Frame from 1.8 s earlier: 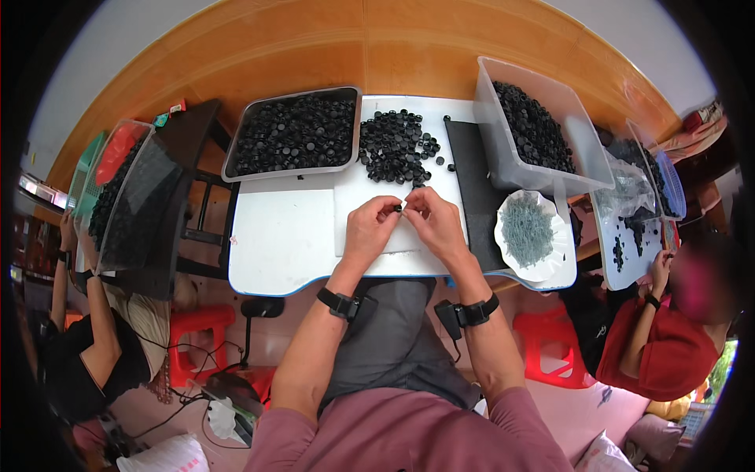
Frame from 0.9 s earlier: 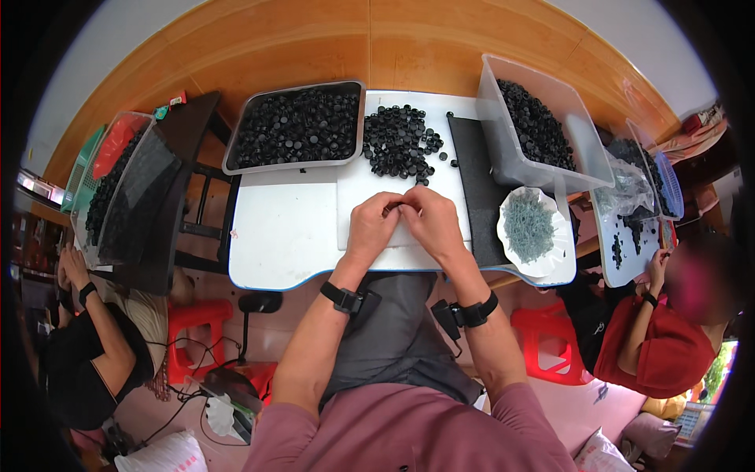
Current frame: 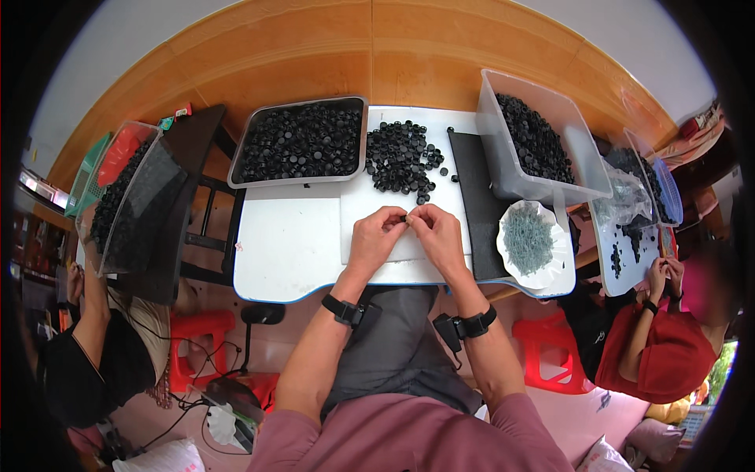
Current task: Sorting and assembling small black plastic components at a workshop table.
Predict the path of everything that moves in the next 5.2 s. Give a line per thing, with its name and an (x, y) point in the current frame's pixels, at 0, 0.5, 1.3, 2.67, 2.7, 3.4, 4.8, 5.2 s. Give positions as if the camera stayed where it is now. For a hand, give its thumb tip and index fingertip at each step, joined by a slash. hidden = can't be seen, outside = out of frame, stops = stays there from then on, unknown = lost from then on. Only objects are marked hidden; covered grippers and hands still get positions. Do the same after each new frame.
small black plastic cap: (403, 218) (406, 219) (410, 221) (428, 213) (427, 213) (413, 221) stops
small black plastic cap: hidden hidden hidden (402, 195) (401, 194) (402, 222) stops
left hand: (406, 222)/(403, 212) (407, 224)/(405, 214) (407, 229)/(408, 213) (402, 205)/(399, 191) (403, 205)/(399, 190) (405, 229)/(403, 215) stops
right hand: (411, 217)/(412, 218) (411, 220)/(412, 218) (414, 223)/(410, 219) (426, 218)/(426, 210) (426, 218)/(426, 210) (415, 225)/(416, 216) stops

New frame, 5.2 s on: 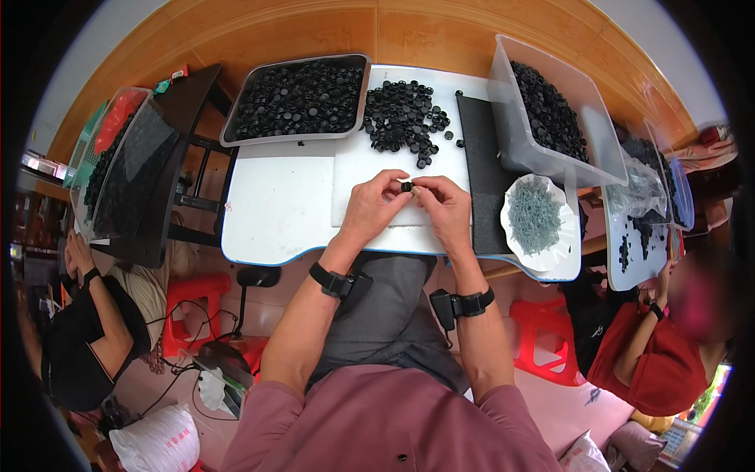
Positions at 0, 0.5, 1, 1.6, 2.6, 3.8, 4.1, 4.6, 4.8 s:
left hand: (408, 194)/(405, 177) (407, 195)/(404, 177) (406, 195)/(403, 181) (405, 195)/(401, 183) (403, 197)/(401, 182) (401, 193)/(397, 182) (345, 119)/(340, 110) (377, 133)/(374, 124) (392, 155)/(390, 143)
right hand: (415, 189)/(413, 181) (414, 188)/(413, 182) (415, 190)/(413, 184) (413, 192)/(411, 187) (412, 194)/(403, 187) (425, 189)/(420, 181) (431, 183)/(428, 175) stops

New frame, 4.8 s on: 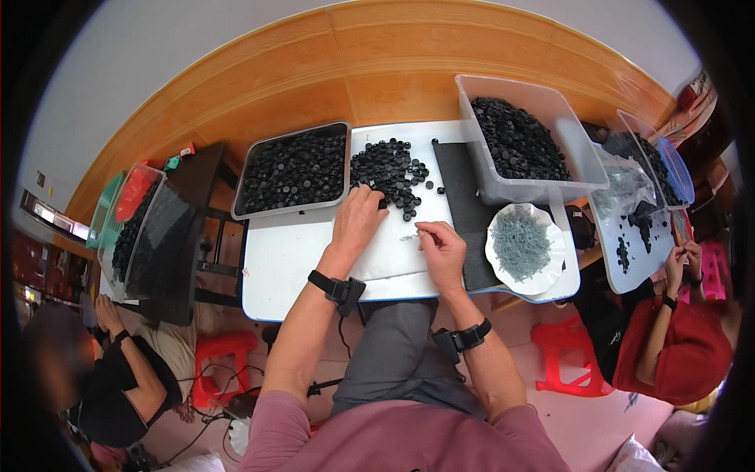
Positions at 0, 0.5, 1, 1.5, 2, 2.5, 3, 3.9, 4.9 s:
small black plastic cap: (382, 204) (389, 218) (396, 228) (401, 237) (420, 227) (413, 232) (413, 232) (403, 244) (387, 240)
small black plastic cap: hidden hidden hidden hidden (391, 222) (352, 269) (349, 264) (363, 230) (363, 230)
left hand: (385, 212)/(381, 201) (386, 225)/(384, 216) (397, 235)/(398, 221) (401, 246)/(399, 231) (397, 227)/(392, 217) (372, 230)/(367, 221) (358, 269)/(356, 259) (401, 251)/(400, 238) (387, 248)/(385, 234)
right hand: (423, 232)/(418, 225) (422, 232)/(417, 226) (410, 236)/(408, 225) (410, 238)/(408, 234) (424, 230)/(426, 227) (420, 234)/(421, 231) (419, 234)/(419, 231) (409, 244)/(408, 240) (425, 233)/(426, 230)

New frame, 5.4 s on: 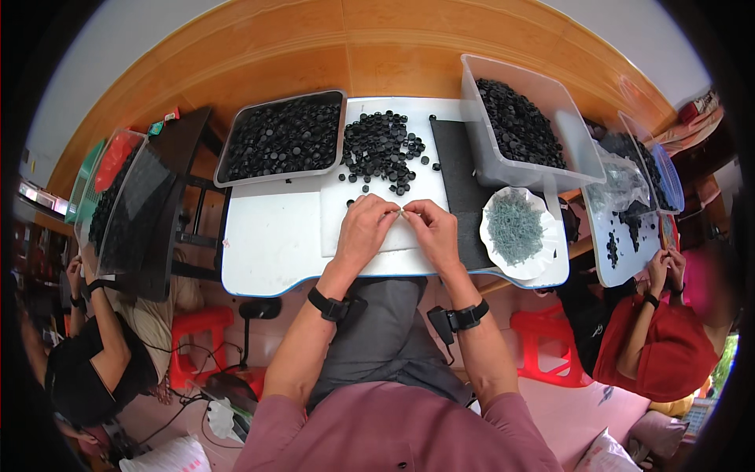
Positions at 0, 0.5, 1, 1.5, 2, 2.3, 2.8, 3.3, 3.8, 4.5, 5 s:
small black plastic cap: hidden hidden hidden (380, 210) (393, 219) (393, 217) (391, 218) (392, 214) (398, 212) stops
left hand: (395, 217)/(395, 208) (396, 215)/(395, 209) (380, 209)/(377, 195) (381, 219)/(380, 205) (394, 224)/(392, 212) (395, 223)/(391, 212) (394, 222)/(391, 212) (391, 222)/(389, 210) (394, 217)/(393, 212) stops

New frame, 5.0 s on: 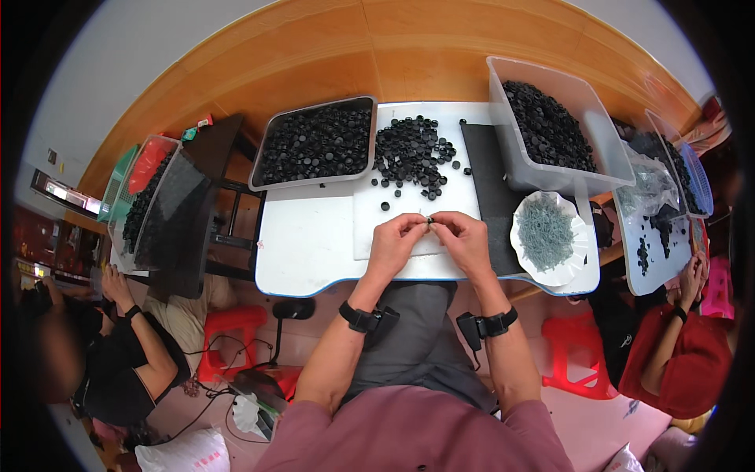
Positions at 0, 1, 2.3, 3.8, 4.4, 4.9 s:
small black plastic cap: (385, 205) (415, 224) stops

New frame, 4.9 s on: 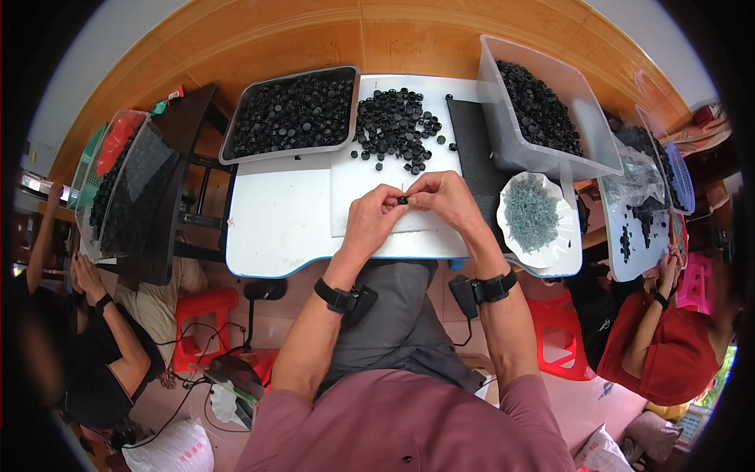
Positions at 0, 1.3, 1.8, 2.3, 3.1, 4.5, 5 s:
left hand: (406, 207)/(400, 196) (406, 209)/(400, 199) (406, 206)/(401, 197) (408, 217)/(404, 206) (406, 219)/(403, 204) (332, 127)/(327, 109) (400, 193)/(395, 178)
right hand: (412, 200)/(410, 195) (420, 200)/(411, 195) (427, 193)/(421, 186) (428, 195)/(420, 187) unknown

